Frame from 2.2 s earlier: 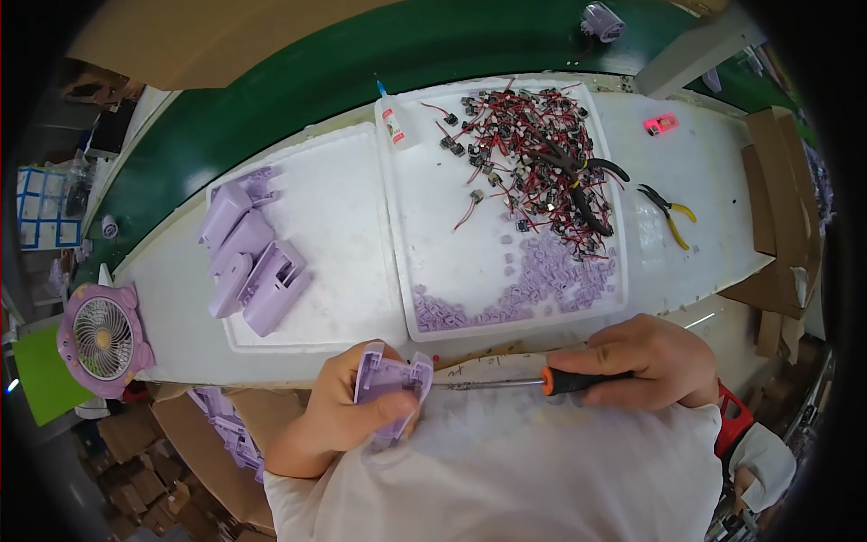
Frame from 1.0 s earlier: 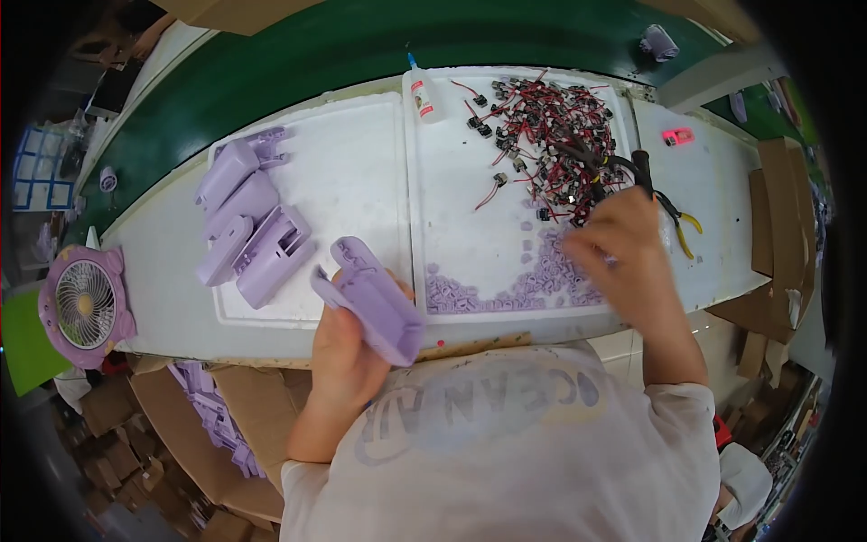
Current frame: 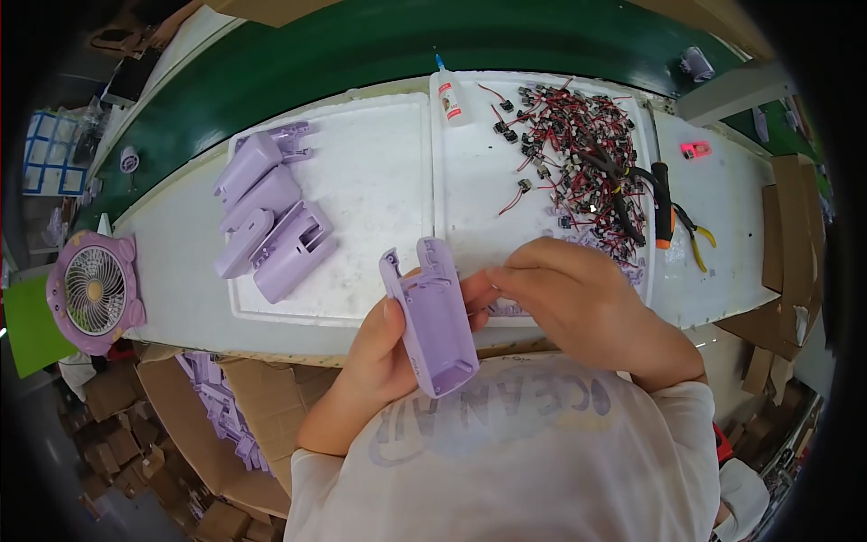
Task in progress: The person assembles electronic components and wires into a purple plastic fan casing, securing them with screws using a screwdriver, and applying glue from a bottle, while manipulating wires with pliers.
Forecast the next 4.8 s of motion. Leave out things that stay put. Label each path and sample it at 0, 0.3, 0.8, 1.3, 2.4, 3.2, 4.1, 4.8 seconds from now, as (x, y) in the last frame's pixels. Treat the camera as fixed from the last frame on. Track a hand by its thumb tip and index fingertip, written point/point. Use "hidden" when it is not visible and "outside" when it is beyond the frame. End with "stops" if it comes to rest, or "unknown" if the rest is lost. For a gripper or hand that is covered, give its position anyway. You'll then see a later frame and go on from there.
purple plastic fan casing: (432, 320) (432, 321) (456, 328) (468, 341) (441, 305) (440, 308) stops
black needle-nose pliers: (620, 183) (620, 183) (620, 183) (620, 183) (620, 178) (539, 267) (540, 273) (527, 278)
left hand: (389, 308)/(453, 265) (379, 284)/(465, 270) (480, 376)/(460, 283) (485, 371)/(462, 296) (400, 284)/(439, 248) (442, 358)/(425, 244) (452, 373)/(440, 259) (460, 367)/(439, 266)
right hand: (517, 297)/(500, 277) (527, 306)/(514, 281) (480, 322)/(490, 307) (478, 321)/(485, 296) (618, 216)/(637, 203) (565, 296)/(582, 287) (570, 308)/(571, 289) (558, 304)/(562, 287)

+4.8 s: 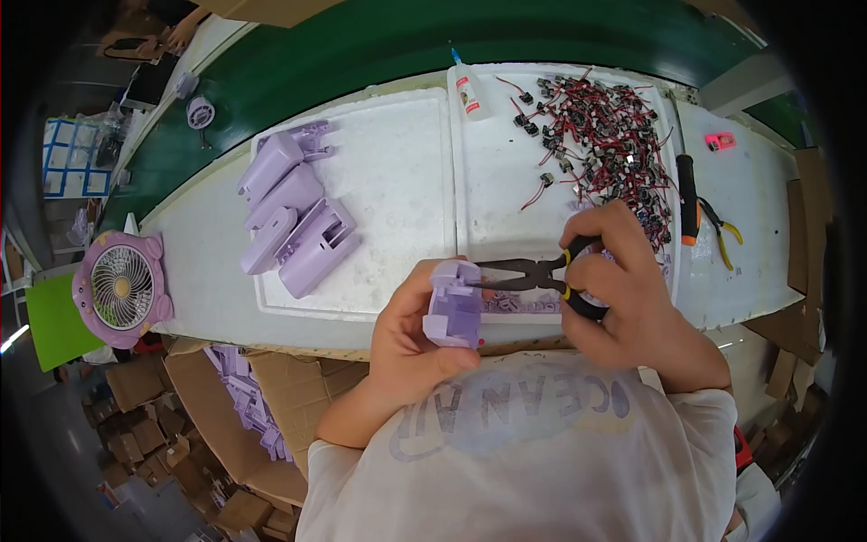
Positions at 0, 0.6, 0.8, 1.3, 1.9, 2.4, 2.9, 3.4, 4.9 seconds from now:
purple plastic fan casing: (454, 305) (461, 313) (462, 310) (459, 319) (454, 331) (459, 336) (455, 304) (477, 346) (434, 298)
black needle-nose pliers: (549, 275) (549, 281) (546, 279) (538, 282) (538, 291) (546, 291) (663, 227) (574, 307) (707, 184)
left hand: (477, 365)/(460, 263) (487, 370)/(468, 267) (490, 364)/(467, 265) (494, 369)/(455, 259) (495, 378)/(436, 275) (498, 370)/(442, 274) (484, 351)/(436, 256) (504, 385)/(477, 291) (382, 258)/(450, 235)
right hand: (580, 302)/(583, 286) (570, 297)/(559, 255) (575, 290)/(535, 240) (567, 295)/(532, 234) (553, 308)/(521, 252) (557, 301)/(524, 254) (656, 250)/(647, 193) (594, 305)/(562, 257) (610, 231)/(611, 215)

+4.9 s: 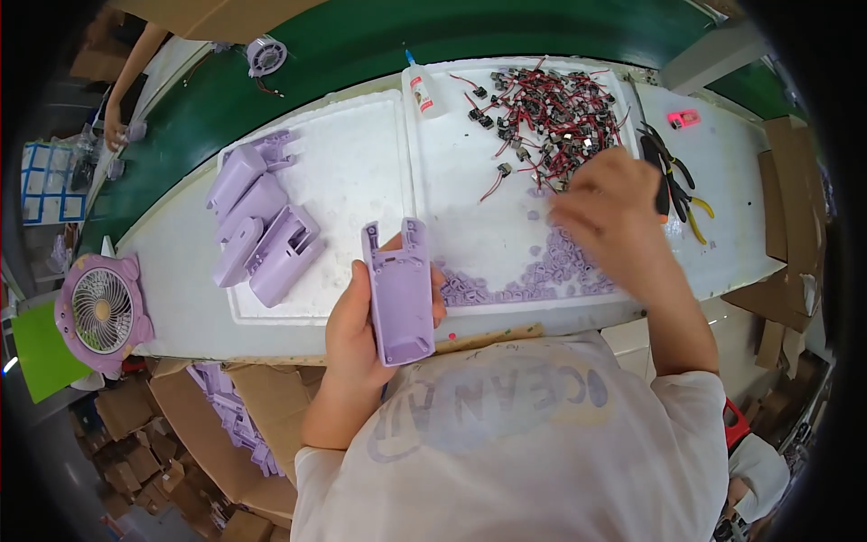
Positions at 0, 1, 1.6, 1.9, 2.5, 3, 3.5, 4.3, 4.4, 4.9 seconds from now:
purple plastic fan casing: (401, 295) (395, 276) (377, 279) (378, 282) (412, 287) (426, 325) (446, 349) (387, 274) (378, 278) (366, 289)
glue bottle with blue nozzle: (423, 91) (423, 91) (423, 91) (423, 91) (423, 91) (423, 91) (423, 91) (426, 91) (421, 95) (486, 205)
left hand: (347, 259)/(413, 231) (417, 312)/(405, 238) (375, 310)/(385, 245) (382, 313)/(387, 247) (428, 323)/(425, 256) (466, 337)/(435, 270) (478, 343)/(453, 286) (380, 293)/(413, 256) (373, 296)/(406, 259) (348, 326)/(389, 260)
right hand: (576, 216)/(575, 199) (451, 244)/(446, 236) (513, 194)/(505, 181) (551, 220)/(543, 201) (536, 219)/(541, 213) (489, 289)/(488, 275) (495, 285)/(497, 269) (447, 98)/(420, 89) (442, 97)/(418, 86) (423, 267)/(435, 255)

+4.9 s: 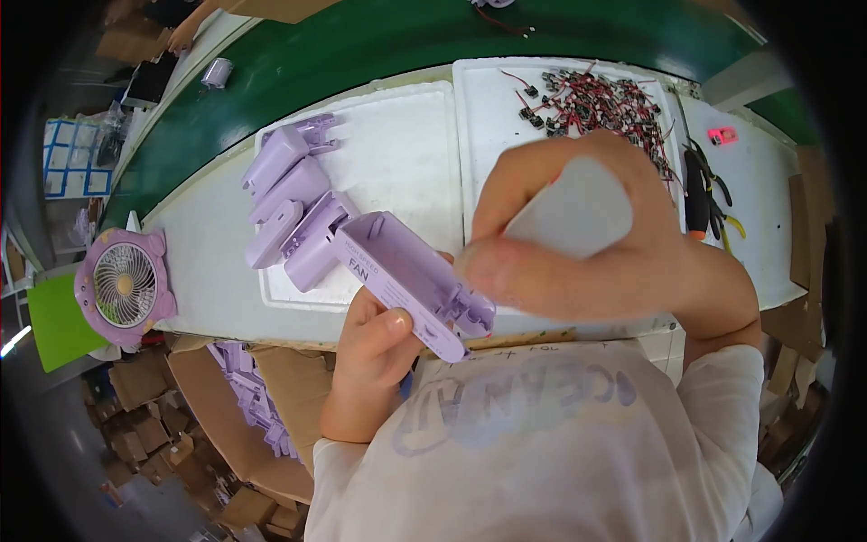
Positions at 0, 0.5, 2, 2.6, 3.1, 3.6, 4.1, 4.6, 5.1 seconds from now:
purple plastic fan casing: (410, 282) (410, 279) (426, 282) (395, 304) (369, 318) (428, 290) (439, 277) (437, 262) (423, 244)
glue bottle with blue nozzle: (562, 217) (523, 246) (488, 89) (479, 96) stops
small component with red wires: (554, 175) (554, 175) (554, 175) (549, 188) (537, 164) (470, 231) (457, 215) (449, 207) (446, 207)
left hand: (391, 319)/(434, 254) (405, 327)/(424, 253) (453, 314)/(435, 235) (439, 320)/(442, 230) (307, 347)/(416, 227) (409, 279)/(438, 218) (437, 273)/(440, 202) (425, 245)/(443, 191) (426, 245)/(445, 194)
right hand: (485, 268)/(495, 257) (449, 292)/(464, 277) (497, 88)/(466, 79) (567, 202)/(556, 186) (557, 170)/(551, 158) (500, 240)/(490, 226) (482, 220)/(489, 212) (484, 204)/(474, 184) (482, 321)/(464, 303)

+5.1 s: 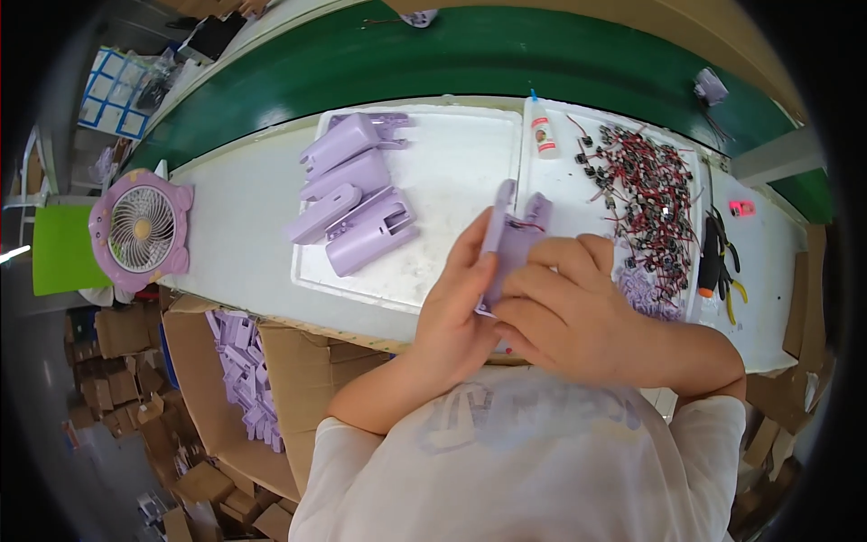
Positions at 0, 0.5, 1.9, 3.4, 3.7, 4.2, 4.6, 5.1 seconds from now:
purple plastic fan casing: (512, 244) (622, 73) (712, 101) stops
purple plastic fan casing: (324, 214) (334, 212) (480, 286) (444, 268) (445, 269) (448, 268) (487, 289) (485, 294)
left hand: (483, 253)/(500, 213) (322, 245)/(307, 199) (437, 269)/(504, 246) (451, 289)/(454, 241) (457, 289)/(461, 244) (454, 288)/(468, 248) (486, 314)/(523, 269) (499, 327)/(510, 271)
right hand: (515, 333)/(507, 311) (616, 91)/(618, 87) (619, 292)/(625, 289) (530, 287)/(531, 278) (544, 298)/(537, 288) (539, 282)/(531, 275) (549, 277)/(545, 262) (555, 268)/(556, 257)

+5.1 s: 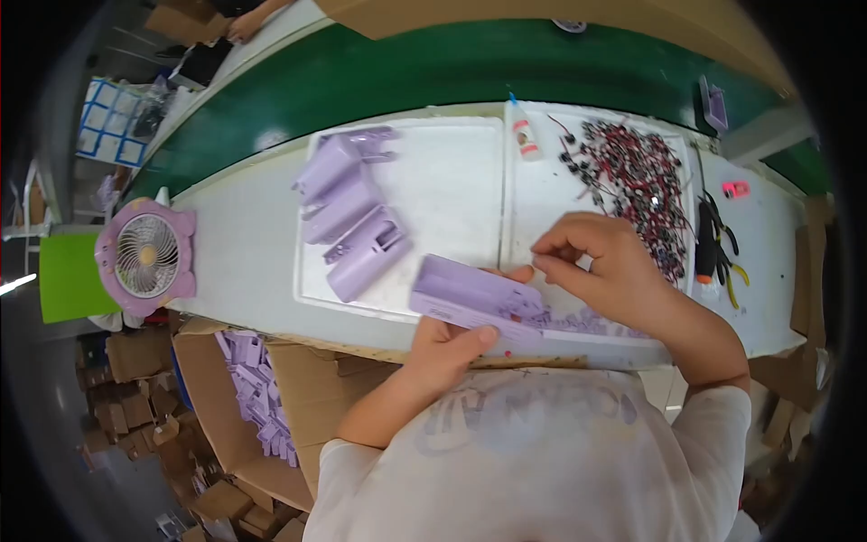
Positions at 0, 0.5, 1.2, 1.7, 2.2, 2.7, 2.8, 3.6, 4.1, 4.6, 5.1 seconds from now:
purple plastic fan casing: (478, 299) (487, 338) (482, 342) (479, 292) (455, 273) (441, 279) (442, 282) (441, 279) (437, 280) (480, 296) (455, 300)
glue bottle with blue nozzle: (524, 134) (524, 134) (524, 134) (524, 134) (531, 141) (600, 187) (603, 235) (559, 277) (580, 229) (541, 130) (541, 130)
left hand: (494, 331)/(503, 276) (528, 358)/(511, 284) (523, 351)/(511, 281) (497, 316)/(467, 265) (421, 275)/(456, 261) (403, 290)/(440, 250) (409, 295)/(445, 253) (442, 310)/(447, 252) (430, 309)/(434, 253) (464, 355)/(459, 272) (420, 285)/(458, 249)
right hand: (547, 270)/(546, 259) (542, 310)/(544, 299) (535, 304)/(535, 282) (530, 294)/(534, 282) (542, 145)/(520, 131) (549, 221)/(546, 209) (546, 274)/(550, 267) (504, 310)/(520, 296) (515, 244)/(533, 236) (548, 114)/(530, 102) (670, 190)/(673, 189)

